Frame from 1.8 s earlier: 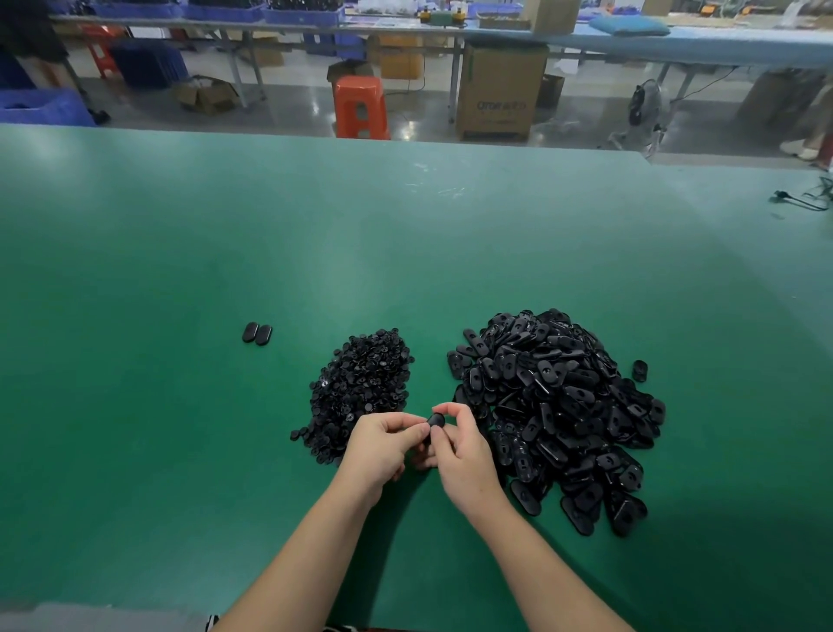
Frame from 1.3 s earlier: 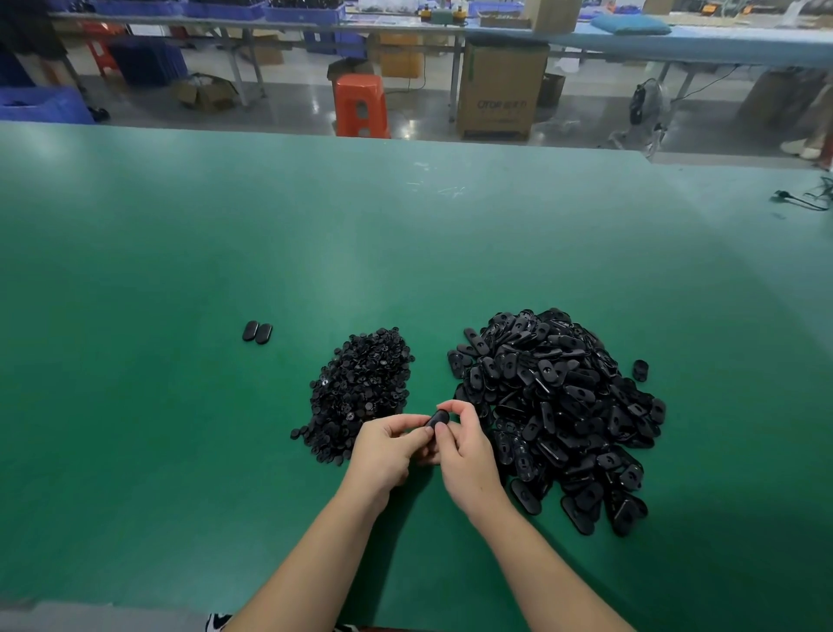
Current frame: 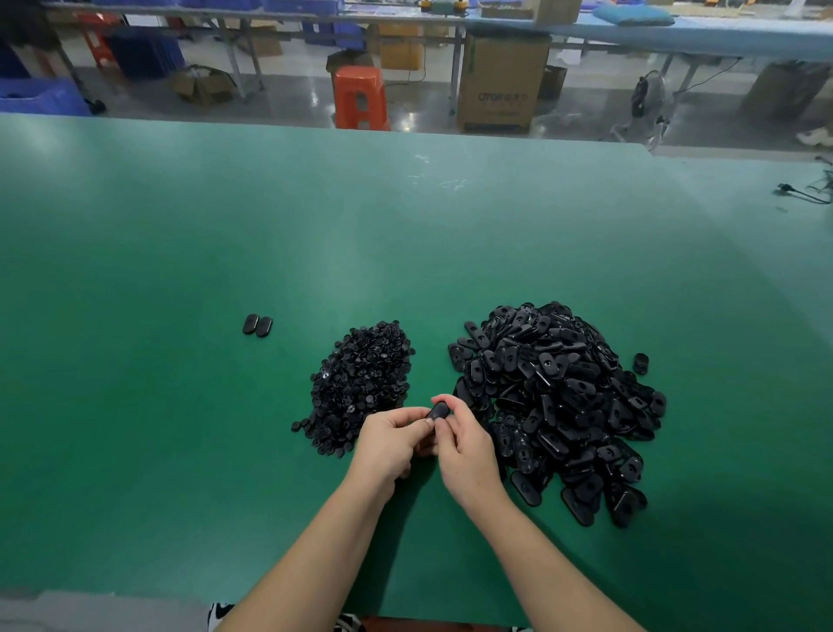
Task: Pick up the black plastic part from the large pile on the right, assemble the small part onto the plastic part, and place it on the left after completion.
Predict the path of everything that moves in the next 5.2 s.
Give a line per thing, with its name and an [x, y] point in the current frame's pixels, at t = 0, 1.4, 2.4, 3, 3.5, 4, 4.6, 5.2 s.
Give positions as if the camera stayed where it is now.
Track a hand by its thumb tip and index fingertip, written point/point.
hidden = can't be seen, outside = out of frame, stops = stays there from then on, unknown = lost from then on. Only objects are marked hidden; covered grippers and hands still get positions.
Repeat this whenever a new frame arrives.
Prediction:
black oval plastic part: [439, 412] [434, 416] [277, 343] [277, 326] stops
black oval plastic part: hidden hidden hidden hidden hidden hidden [457, 356] [437, 402]
left hand: [431, 419]/[444, 417] [425, 418]/[434, 425] [272, 346]/[267, 351] [272, 341]/[273, 333] [381, 323]/[384, 320] [479, 373]/[473, 356] [453, 350]/[452, 349] [431, 389]/[439, 393]
right hand: [438, 421]/[427, 405] [433, 428]/[423, 415] [425, 415]/[418, 410] [421, 418]/[415, 419] [419, 427]/[414, 421] [421, 440]/[420, 426] [441, 414]/[422, 415] [436, 419]/[430, 420]

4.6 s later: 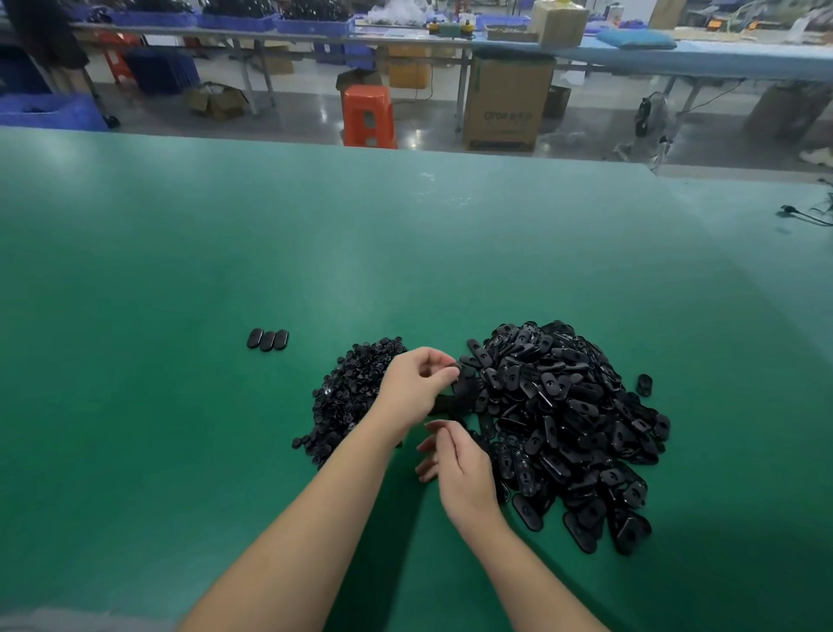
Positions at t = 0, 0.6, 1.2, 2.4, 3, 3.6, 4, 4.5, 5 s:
black oval plastic part: [459, 374] [439, 420] [439, 427] [438, 429] [436, 431] stops
left hand: [455, 368]/[455, 367] [433, 407]/[441, 411] [363, 381]/[358, 374] [430, 422]/[431, 424] [365, 386]/[359, 383] [356, 383]/[355, 392] [366, 387]/[362, 395] [351, 380]/[353, 388] [350, 385]/[354, 389]
right hand: [442, 432]/[424, 433] [438, 437]/[431, 438] [440, 437]/[432, 437] [443, 434]/[436, 429] [446, 432]/[442, 409] [446, 434]/[436, 417] [444, 433]/[434, 416] [443, 434]/[431, 408] [442, 433]/[427, 417]

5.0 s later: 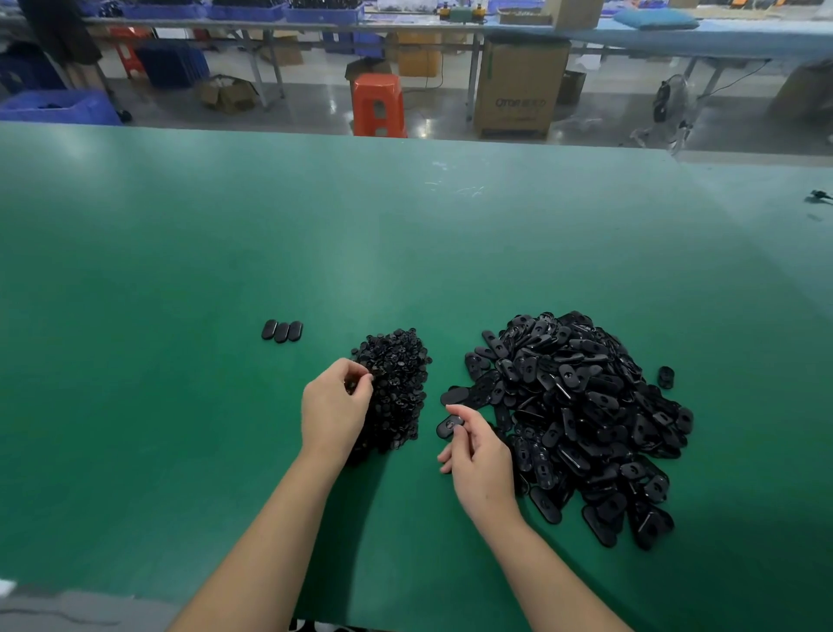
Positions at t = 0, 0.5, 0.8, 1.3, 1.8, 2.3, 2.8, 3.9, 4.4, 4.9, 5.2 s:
small black round insert: [370, 377] [410, 375] [419, 378] [421, 383] [418, 387] [441, 416] [443, 417] hidden hidden hidden hidden
left hand: [365, 377]/[369, 380] [405, 379]/[408, 370] [410, 382]/[418, 367] [411, 385]/[410, 386] [415, 394]/[418, 390] [435, 417]/[440, 416] [437, 419]/[440, 420] [440, 432]/[441, 430] stops

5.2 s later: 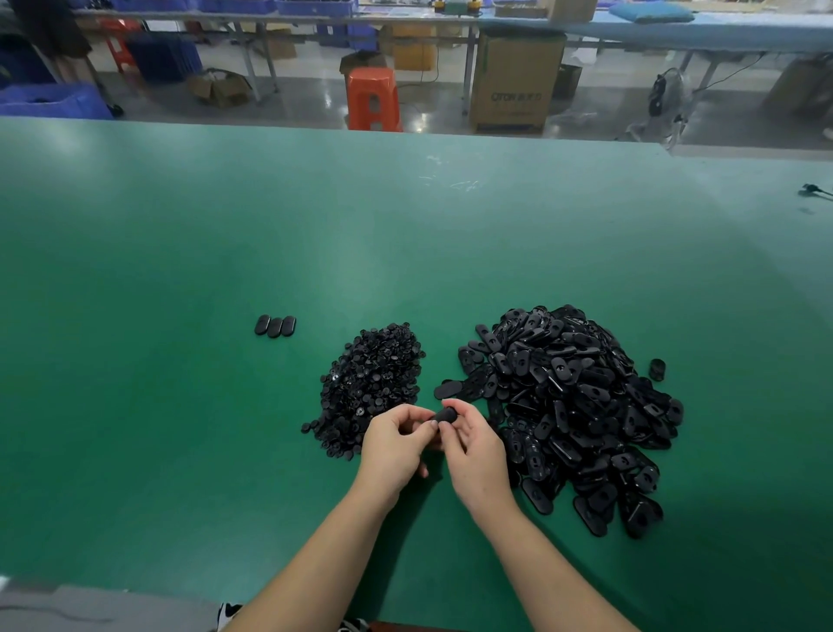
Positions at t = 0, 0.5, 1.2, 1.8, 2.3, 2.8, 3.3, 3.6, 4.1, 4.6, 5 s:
black oval plastic part: [444, 416] [446, 416] [446, 415] [443, 419] [443, 420] [441, 419] [441, 421] [443, 419] [312, 332] [303, 331] [298, 322]
left hand: [433, 424]/[436, 424] [433, 422]/[438, 422] [435, 424]/[441, 421] [433, 427]/[436, 431] [434, 431]/[438, 432] [430, 429]/[437, 431] [429, 428]/[435, 436] [436, 426]/[433, 435] [307, 336]/[309, 331] [291, 333]/[297, 338] [293, 355]/[304, 344]
right hand: [443, 426]/[439, 404] [446, 426]/[442, 404] [447, 425]/[441, 404] [445, 430]/[438, 412] [446, 431]/[438, 416] [444, 431]/[435, 413] [443, 433]/[433, 415] [447, 429]/[438, 402] [446, 425]/[437, 405] [438, 427]/[429, 416] [436, 427]/[428, 417]

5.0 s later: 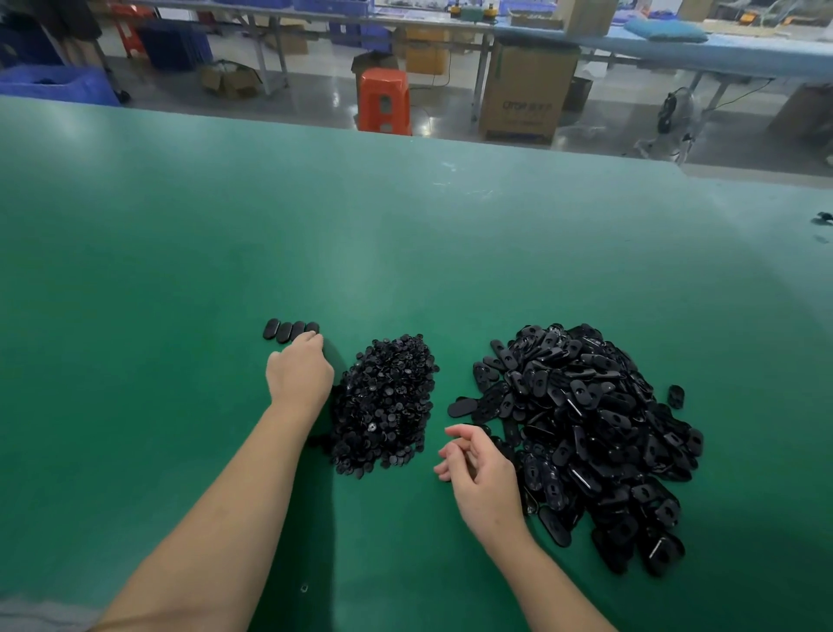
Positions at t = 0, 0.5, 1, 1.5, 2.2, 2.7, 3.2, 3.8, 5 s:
black oval plastic part: [462, 407] [462, 407] [466, 402] [467, 388] [475, 422] [472, 420] [470, 430] [467, 431] [463, 437]
left hand: [303, 363]/[314, 351] [433, 352]/[438, 344] [459, 401]/[466, 386] [463, 383]/[465, 397] [463, 420]/[470, 422] [466, 423]/[473, 415] [468, 418]/[476, 424] [456, 410]/[465, 413] [318, 350]/[321, 336]
right hand: [451, 448]/[443, 437] [455, 448]/[449, 431] [462, 449]/[456, 422] [461, 447]/[458, 423] [478, 431]/[458, 435] [468, 438]/[454, 451] [467, 437]/[450, 440] [463, 440]/[460, 422] [449, 445]/[456, 419]

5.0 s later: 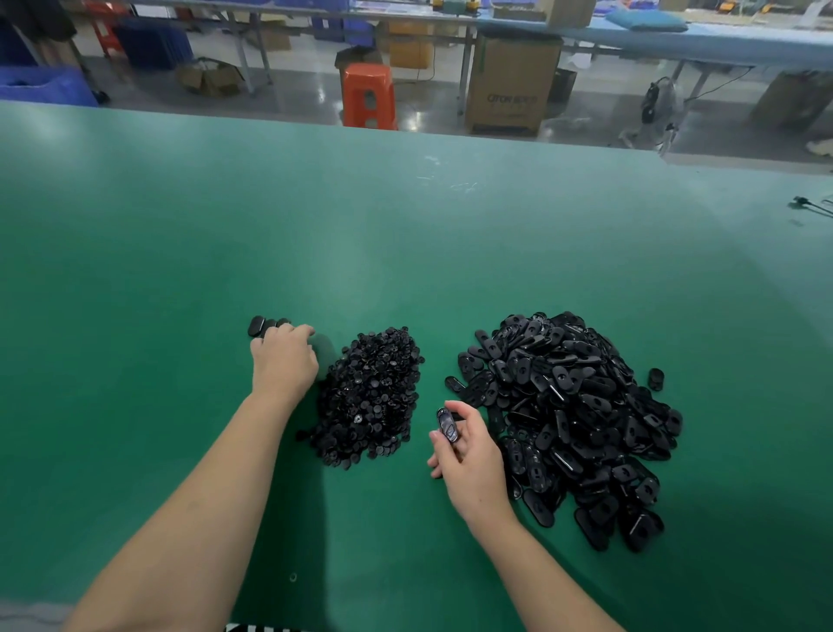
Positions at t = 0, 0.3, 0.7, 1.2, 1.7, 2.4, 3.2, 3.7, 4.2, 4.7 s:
black oval plastic part: [303, 332] [301, 345] [314, 341] [440, 419] [443, 415] [441, 409] [442, 410] [441, 411] [444, 406] [450, 402]
left hand: [303, 345]/[307, 331] [300, 350]/[290, 345] [317, 343]/[312, 342] [437, 414]/[438, 410] [430, 414]/[438, 403] [433, 407]/[443, 400] [432, 406]/[442, 401] [425, 409]/[443, 402] [437, 405]/[448, 389] [449, 407]/[449, 390]
right hand: [435, 433]/[441, 407] [445, 428]/[437, 408] [456, 422]/[439, 408] [463, 420]/[446, 408] [460, 423]/[445, 405] [447, 428]/[441, 395] [447, 427]/[442, 391] [447, 431]/[437, 395] [452, 430]/[444, 393] [451, 430]/[446, 390]

